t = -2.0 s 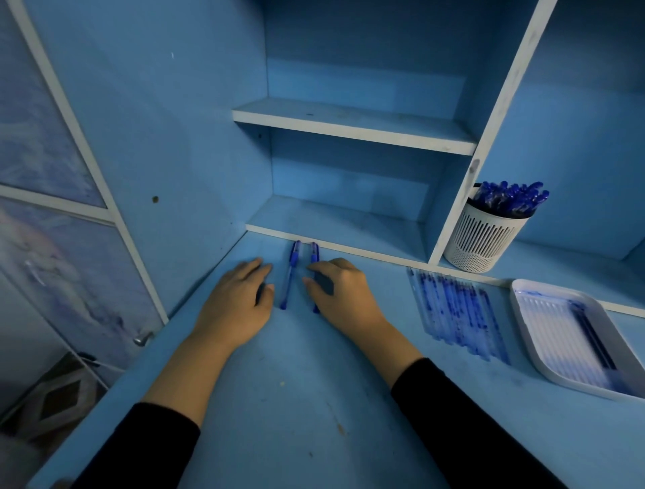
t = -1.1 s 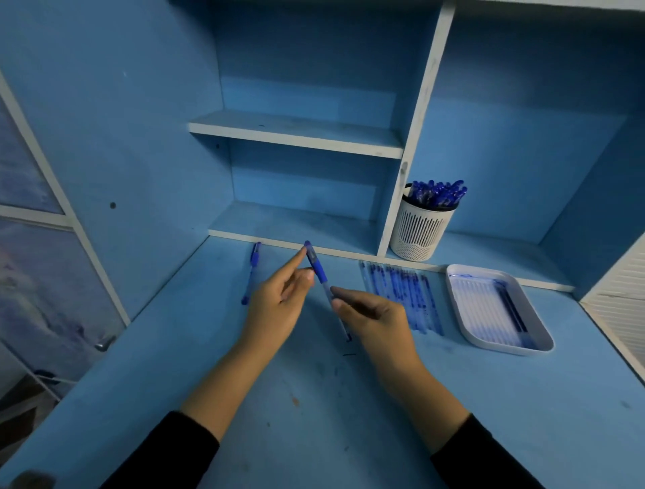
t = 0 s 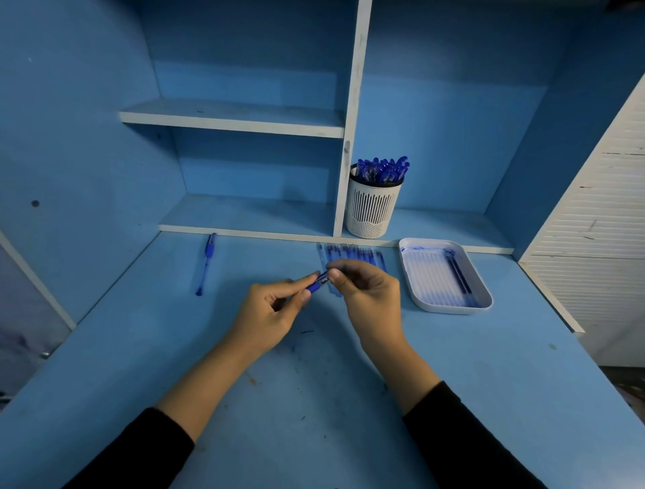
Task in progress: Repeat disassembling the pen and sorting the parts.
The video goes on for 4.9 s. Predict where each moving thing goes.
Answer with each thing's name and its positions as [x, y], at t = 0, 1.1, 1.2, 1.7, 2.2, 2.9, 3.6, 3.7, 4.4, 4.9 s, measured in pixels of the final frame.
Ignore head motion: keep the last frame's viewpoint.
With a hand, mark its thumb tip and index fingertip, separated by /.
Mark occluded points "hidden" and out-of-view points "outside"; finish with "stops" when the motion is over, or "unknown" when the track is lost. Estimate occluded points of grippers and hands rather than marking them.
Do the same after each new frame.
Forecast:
blue pen barrel: [307, 290] [285, 283] [293, 286] [296, 290] [297, 290] [289, 288] [285, 286] [287, 287] [290, 287] [294, 287]
blue pen cap: [324, 278] [302, 311] stops
small metal pen tip: hidden [313, 275] [318, 282] [321, 286] [322, 285] [332, 277] [320, 310] stops
nearly empty pen refill: hidden hidden hidden hidden hidden [320, 280] [313, 276] [317, 278] [358, 256] [369, 243]
left hand: [308, 289]/[320, 269] [295, 287]/[301, 273] [298, 289]/[306, 278] [300, 289]/[308, 279] [300, 290]/[308, 279] [296, 286]/[304, 277] [291, 283]/[299, 273] [293, 286]/[301, 274] [298, 284]/[304, 276] [302, 284]/[310, 271]
right hand: [330, 272]/[330, 265] [316, 275]/[320, 270] [318, 273]/[322, 280] [321, 282]/[322, 284] [321, 282]/[322, 283] [331, 282]/[329, 276] [325, 302]/[321, 290] [325, 287]/[326, 272] [374, 249]/[371, 239] [374, 248]/[373, 234]

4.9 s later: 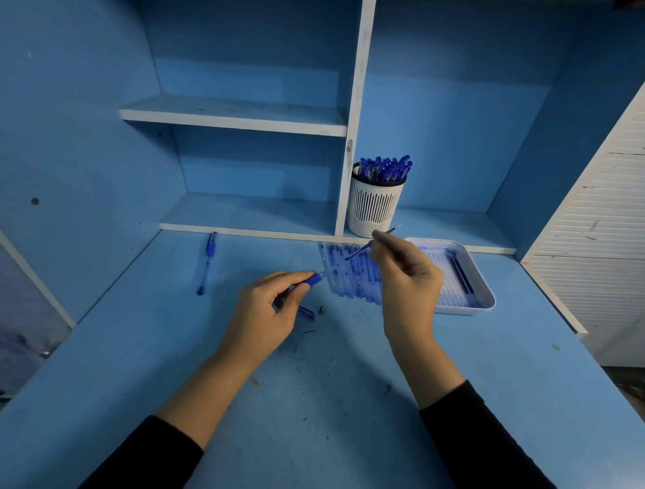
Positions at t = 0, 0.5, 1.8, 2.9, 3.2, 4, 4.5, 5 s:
blue pen barrel: [296, 286] [286, 260] [321, 253] [392, 282] [391, 281] [392, 278] [391, 277] [380, 273]
nearly empty pen refill: [372, 243] [335, 249] hidden hidden hidden hidden hidden hidden
full blue ink refill: [458, 272] [458, 272] hidden [447, 268] [448, 268] [460, 252] [461, 240] [429, 251]
left hand: [304, 284]/[312, 271] [290, 261]/[297, 246] [322, 254]/[332, 243] [395, 280]/[408, 269] [395, 279]/[409, 268] [395, 276]/[403, 260] [391, 274]/[399, 257] [381, 272]/[388, 255]
right hand: [376, 248]/[376, 233] [339, 243]/[334, 232] [428, 259]/[419, 252] [455, 283]/[442, 278] [463, 278]/[443, 271] [448, 251]/[451, 249] [432, 261]/[430, 253] [440, 252]/[443, 238]

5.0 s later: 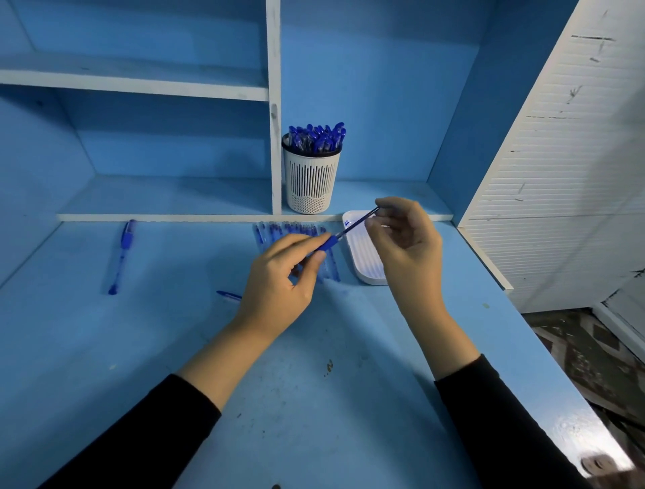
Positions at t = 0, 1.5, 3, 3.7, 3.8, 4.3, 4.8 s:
blue pen barrel: [315, 251] [225, 259] [240, 268] [243, 270] [242, 269] [229, 257] [208, 256]
small metal pen tip: hidden [281, 244] [272, 260] [278, 262] [279, 260] [262, 249] [241, 243]
full blue ink refill: [357, 223] [260, 246] hidden hidden hidden hidden hidden
left hand: [317, 249]/[323, 231] [236, 260]/[245, 248] [246, 269]/[259, 256] [247, 270]/[257, 260] [247, 270]/[257, 259] [231, 259]/[241, 245] [213, 258]/[224, 242]
right hand: [374, 223]/[376, 208] [287, 246]/[283, 237] [275, 261]/[276, 257] [273, 270]/[271, 260] [273, 270]/[275, 257] [263, 263]/[267, 256] [253, 294]/[241, 291]

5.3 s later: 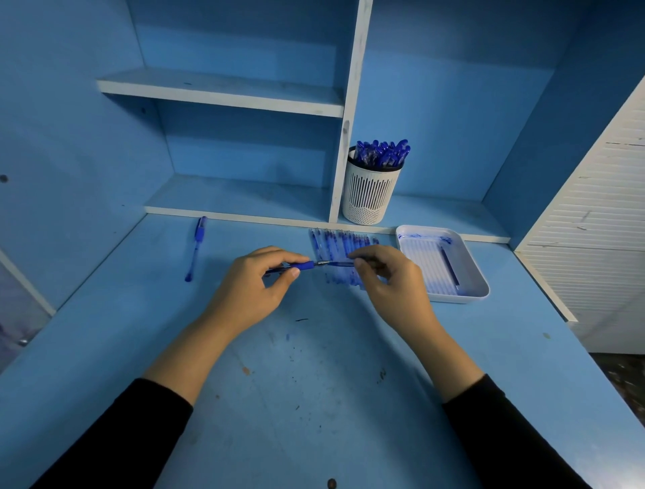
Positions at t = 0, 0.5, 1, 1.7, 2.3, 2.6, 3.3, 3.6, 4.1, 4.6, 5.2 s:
blue pen barrel: [288, 267] [297, 273] [298, 278] [365, 238] [407, 103] hidden hidden hidden hidden hidden hidden
blue pen barrel: [195, 249] [195, 249] [195, 249] [195, 249] [195, 249] [195, 249] [195, 249] [195, 249] [195, 249] [216, 244] [253, 251]
blue pen cap: [341, 263] [328, 274] [329, 277] [399, 216] [435, 69] hidden hidden hidden hidden hidden hidden
blue pen cap: [201, 228] [201, 228] [201, 228] [201, 228] [201, 228] [201, 228] [201, 228] [201, 228] [201, 228] [201, 229] [241, 224]
left hand: [294, 269]/[307, 260] [302, 274]/[313, 264] [301, 278]/[315, 269] [305, 244]/[313, 231] [300, 247]/[294, 229] [299, 250]/[293, 231] [221, 246]/[224, 235] [166, 253]/[167, 242] [164, 256]/[166, 241] [164, 259]/[165, 238] [195, 250]/[195, 225]
right hand: [360, 261]/[351, 258] [343, 271]/[336, 266] [342, 274]/[336, 268] [394, 223]/[404, 210] [434, 78]/[436, 69] [390, 137]/[384, 140] [268, 264]/[266, 243] [216, 261]/[221, 232] [191, 253]/[190, 239] [216, 252]/[205, 240] [260, 251]/[251, 239]

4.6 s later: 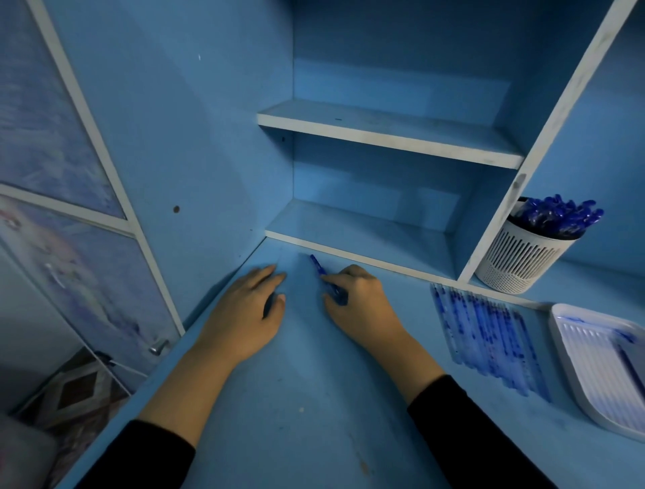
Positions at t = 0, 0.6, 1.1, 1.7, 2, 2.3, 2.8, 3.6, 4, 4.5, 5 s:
blue pen barrel: [335, 289] [382, 313] [436, 339] [453, 366] [458, 369] [456, 369] [444, 352] [432, 365] stops
blue pen cap: [317, 265] [365, 272] [416, 279] [459, 344] [463, 346] [463, 347] [500, 330] [431, 378] stops
small metal pen tip: hidden hidden hidden hidden hidden hidden [445, 314] [443, 347] [446, 349] stops
left hand: [280, 292]/[282, 269] [316, 295]/[317, 265] [414, 309]/[409, 273] [438, 351]/[462, 334] [443, 349]/[463, 341] [438, 345]/[462, 339] [440, 340]/[443, 327] [429, 351]/[448, 349] stops
right hand: [330, 295]/[320, 278] [384, 308]/[374, 291] [424, 337]/[426, 314] [472, 333]/[477, 316] [471, 340]/[478, 333] [473, 339]/[480, 329] [512, 324]/[517, 315] [458, 357]/[459, 359] [466, 359]/[466, 352] [461, 365]/[462, 357] [462, 360]/[462, 361]

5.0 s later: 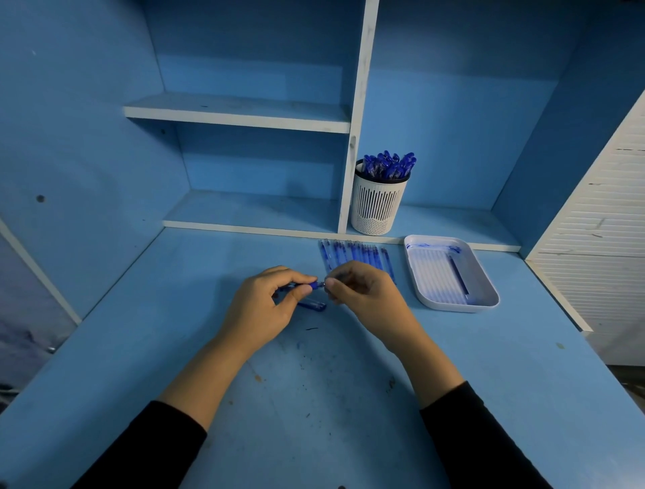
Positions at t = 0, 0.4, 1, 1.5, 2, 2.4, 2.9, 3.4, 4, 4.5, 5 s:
blue pen barrel: [298, 287] [293, 282] [295, 287] [294, 282] [302, 287] [304, 285] [287, 254] [286, 246] [310, 260] [365, 276] [368, 281]
small metal pen tip: [326, 284] [341, 279] [337, 304] [337, 304] [337, 304] [337, 304] [337, 304] [337, 304] [337, 304] hidden hidden
nearly empty pen refill: hidden [320, 278] [321, 282] [351, 266] [362, 253] [388, 248] [336, 250] [318, 243] [326, 255] stops
left hand: [307, 286]/[316, 280] [303, 282]/[310, 275] [305, 286]/[313, 279] [305, 281]/[311, 275] [318, 287]/[321, 273] [313, 286]/[321, 270] [291, 253]/[295, 241] [293, 245]/[299, 235] [316, 261]/[323, 252] [370, 276]/[379, 268] [370, 283]/[380, 274]
right hand: [326, 282]/[327, 283] [343, 282]/[342, 277] [330, 292]/[335, 279] [375, 257]/[371, 261] [365, 260]/[361, 249] [397, 246]/[397, 232] [339, 260]/[331, 246] [321, 251]/[317, 245] [400, 240]/[395, 236] [457, 280]/[449, 268] [465, 277]/[442, 265]

